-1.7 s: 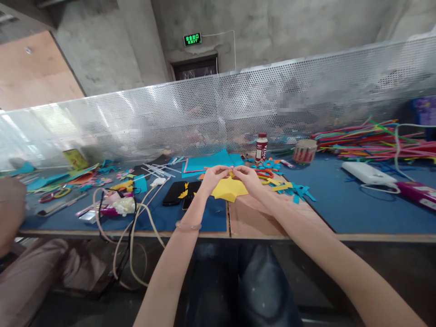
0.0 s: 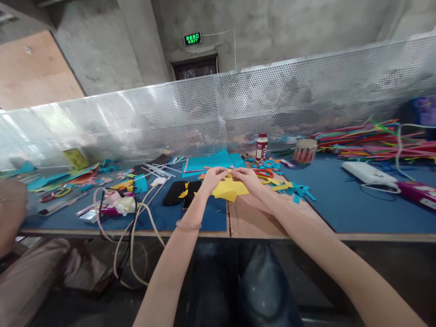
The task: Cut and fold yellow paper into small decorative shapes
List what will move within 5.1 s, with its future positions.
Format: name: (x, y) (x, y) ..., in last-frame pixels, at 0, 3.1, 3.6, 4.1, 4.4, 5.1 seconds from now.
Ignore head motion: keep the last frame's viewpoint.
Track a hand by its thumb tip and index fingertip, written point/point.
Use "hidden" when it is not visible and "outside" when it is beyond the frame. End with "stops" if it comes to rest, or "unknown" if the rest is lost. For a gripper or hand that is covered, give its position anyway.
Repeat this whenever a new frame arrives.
small folded yellow paper piece: (230, 174) (234, 196) (234, 196) (234, 196) (234, 191) (236, 180)

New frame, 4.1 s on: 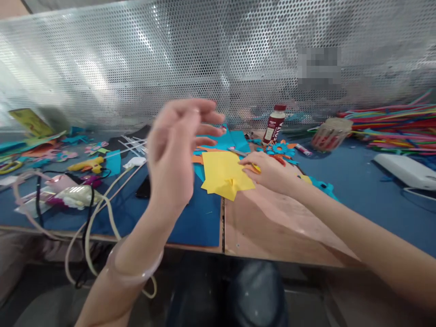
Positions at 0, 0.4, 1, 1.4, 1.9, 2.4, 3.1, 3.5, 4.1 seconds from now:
small folded yellow paper piece: (230, 183) (231, 176) (235, 165) (231, 161) (228, 156) stops
right hand: (247, 167)/(240, 167) (235, 176)/(234, 178) (241, 170)/(238, 170) (238, 169)/(236, 168) (236, 165)/(232, 167) (237, 167)/(233, 171) (238, 165)/(233, 164) (239, 164)/(235, 163) (240, 164)/(238, 162)

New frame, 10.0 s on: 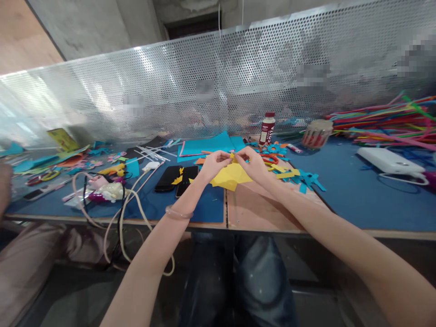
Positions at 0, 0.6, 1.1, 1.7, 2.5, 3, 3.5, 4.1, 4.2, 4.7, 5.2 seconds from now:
right hand: (237, 156)/(236, 158) (236, 155)/(234, 157) (236, 156)/(234, 159) (236, 158)/(231, 153) (234, 161)/(235, 163) (235, 161)/(236, 164) (233, 160)/(235, 162) (234, 159)/(235, 161) (235, 160)/(234, 157) (236, 165)/(230, 165) (237, 165)/(229, 163)

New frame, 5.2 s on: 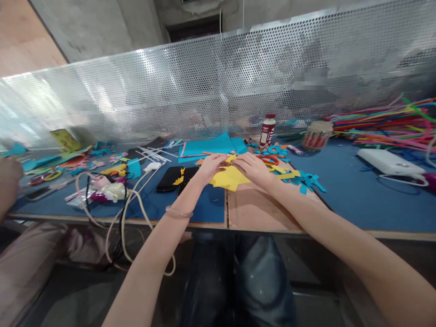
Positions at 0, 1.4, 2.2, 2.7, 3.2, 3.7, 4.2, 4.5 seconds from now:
left hand: (228, 155)/(230, 156) (233, 162)/(233, 163) (231, 158)/(231, 157) stops
right hand: (238, 166)/(230, 164) (236, 166)/(233, 166) (232, 163)/(233, 164) (233, 163)/(235, 167) (236, 160)/(239, 164) (235, 161)/(237, 163) stops

